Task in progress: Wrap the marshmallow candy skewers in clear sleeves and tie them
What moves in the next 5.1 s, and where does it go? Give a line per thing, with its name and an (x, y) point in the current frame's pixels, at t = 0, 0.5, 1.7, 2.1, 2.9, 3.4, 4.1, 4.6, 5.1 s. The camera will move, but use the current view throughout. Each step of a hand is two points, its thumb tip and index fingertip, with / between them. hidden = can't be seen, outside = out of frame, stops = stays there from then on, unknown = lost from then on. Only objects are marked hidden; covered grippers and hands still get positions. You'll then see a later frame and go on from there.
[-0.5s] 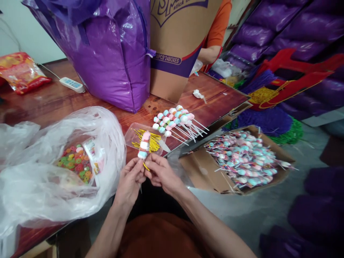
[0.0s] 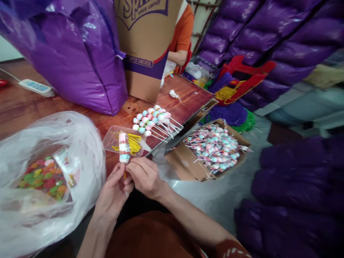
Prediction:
sleeved marshmallow skewer: (124, 152) (157, 166) hidden hidden hidden hidden hidden hidden hidden
gold twist tie: (126, 173) (155, 171) hidden hidden hidden hidden hidden hidden hidden
clear printed sleeve: hidden hidden hidden (74, 173) (116, 168) (121, 165) (113, 161) (109, 159) (112, 160)
pastel marshmallow skewer: (146, 132) (146, 132) (146, 132) (146, 132) (146, 132) (146, 132) (146, 132) (145, 144) (138, 162)
left hand: (127, 165)/(125, 167) (147, 168)/(149, 175) (75, 170)/(73, 168) (74, 172)/(73, 173) (112, 164)/(113, 167) (112, 161)/(114, 163) (98, 157)/(101, 161) (90, 156)/(93, 160) (87, 155)/(91, 160)
right hand: (130, 169)/(123, 171) (166, 170)/(163, 175) (179, 157)/(181, 156) (119, 179)/(116, 172) (128, 159)/(132, 171) (137, 155)/(143, 167) (154, 135)/(154, 138) (156, 152)/(154, 157) (156, 166)/(151, 169)

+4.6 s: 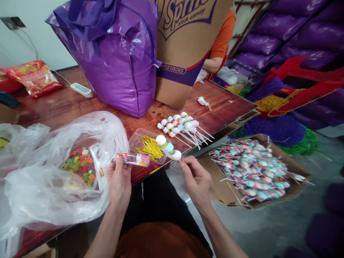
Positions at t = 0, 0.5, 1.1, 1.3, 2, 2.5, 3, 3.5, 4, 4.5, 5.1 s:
clear printed sleeve: (134, 159) (137, 160) (138, 164) (138, 163) (134, 160) (123, 165) (122, 160) (122, 152) (132, 146) (144, 148) (144, 150)
pastel marshmallow skewer: (171, 150) (163, 168) (151, 171) (148, 168) (137, 162) (126, 169) (122, 164) (123, 156) (132, 149) (143, 151) (143, 154)
gold twist tie: hidden hidden hidden hidden hidden hidden hidden hidden (143, 156) (139, 164) (143, 166)
left hand: (120, 153)/(121, 157) (117, 152)/(119, 157) (127, 156)/(129, 158) (129, 156)/(132, 156) (138, 159)/(140, 159) (135, 178)/(138, 170) (124, 174)/(127, 171) (125, 167)/(125, 170) (132, 160)/(129, 162) (140, 164)/(138, 164) (144, 165)/(141, 170)
right hand: (182, 161)/(180, 166) (182, 177)/(177, 179) (167, 177)/(165, 182) (164, 176)/(162, 181) (155, 179)/(157, 189) (138, 181)/(139, 191) (152, 160)/(149, 164) (156, 149)/(152, 148) (144, 159)/(144, 163) (141, 163)/(144, 167) (145, 167)/(149, 171)

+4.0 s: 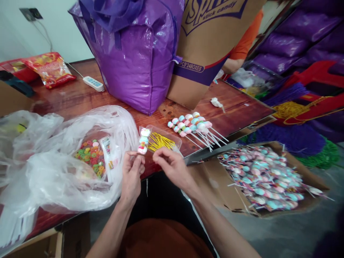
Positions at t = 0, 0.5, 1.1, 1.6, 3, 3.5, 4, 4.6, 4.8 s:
clear printed sleeve: (144, 141) (156, 145) (155, 146) (159, 146) (225, 180) hidden hidden hidden hidden
pastel marshmallow skewer: (143, 145) (154, 148) (155, 150) (157, 150) (226, 185) hidden hidden hidden hidden
gold twist tie: (154, 153) (149, 160) (154, 163) (159, 166) (232, 202) hidden hidden hidden hidden
clear printed sleeve: hidden hidden hidden hidden hidden hidden (101, 147) (153, 167) (153, 166)
left hand: (143, 155)/(139, 157) (151, 160)/(148, 160) (156, 162)/(151, 166) (160, 160)/(156, 167) (238, 207)/(241, 214) (112, 157)/(112, 153) (102, 151)/(102, 151) (146, 164)/(155, 168) (151, 162)/(150, 160)
right hand: (155, 155)/(154, 159) (152, 159)/(154, 164) (156, 163)/(159, 168) (167, 164)/(162, 166) (239, 210)/(228, 209) unknown

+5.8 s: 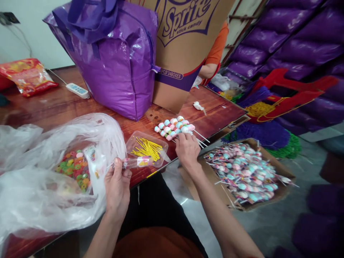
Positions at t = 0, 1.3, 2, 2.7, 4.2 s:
clear printed sleeve: (135, 162) (133, 166) (132, 166) (137, 166) (117, 154)
pastel marshmallow skewer: hidden (150, 171) (144, 171) (140, 169) (118, 158)
left hand: (120, 157)/(121, 163) (120, 159)/(120, 162) (124, 160)/(126, 160) (140, 163)/(140, 161) (120, 168)/(119, 171)
right hand: (178, 137)/(177, 137) (166, 175)/(162, 180) (161, 177)/(157, 182) (152, 177)/(148, 181) (146, 148)/(144, 149)

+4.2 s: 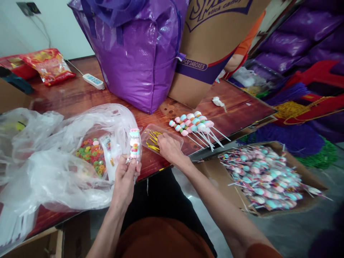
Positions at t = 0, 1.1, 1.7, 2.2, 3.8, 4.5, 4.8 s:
clear printed sleeve: (134, 144) (150, 142) (151, 147) (152, 145) hidden hidden hidden
pastel marshmallow skewer: (134, 148) (149, 147) (150, 151) (150, 150) hidden hidden hidden
gold twist tie: hidden (142, 158) (149, 165) (153, 167) hidden hidden hidden
left hand: (137, 159)/(135, 161) (146, 161)/(145, 165) (150, 161)/(146, 168) (151, 162)/(150, 164) unknown
right hand: (160, 142)/(157, 143) (148, 159)/(150, 166) (153, 162)/(155, 169) (154, 161)/(155, 167) (307, 181)/(298, 182) unknown

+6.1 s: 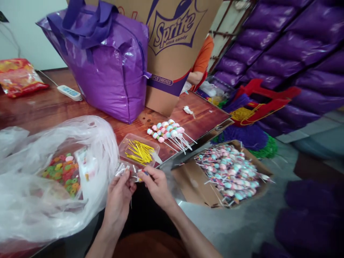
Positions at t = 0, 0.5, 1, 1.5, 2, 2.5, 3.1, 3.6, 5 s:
clear printed sleeve: (131, 173) (134, 171) (121, 161) (114, 158) (119, 166) (121, 165) (121, 167) (119, 164) (123, 164)
pastel marshmallow skewer: hidden hidden hidden (146, 162) (143, 172) (141, 171) (137, 174) (134, 171) (128, 168)
left hand: (130, 170)/(128, 172) (132, 165)/(128, 169) (108, 158)/(107, 164) (103, 155)/(102, 160) (110, 157)/(106, 162) (114, 158)/(115, 161) (114, 159)/(115, 161) (122, 161)/(121, 160) (128, 163)/(131, 163)
right hand: (139, 172)/(144, 182) (147, 165)/(156, 180) (178, 136)/(177, 138) (162, 171)/(158, 173) (162, 175)/(157, 178) (158, 175)/(155, 180) (152, 178)/(150, 184) (148, 177)/(144, 182) (141, 174)/(137, 179)

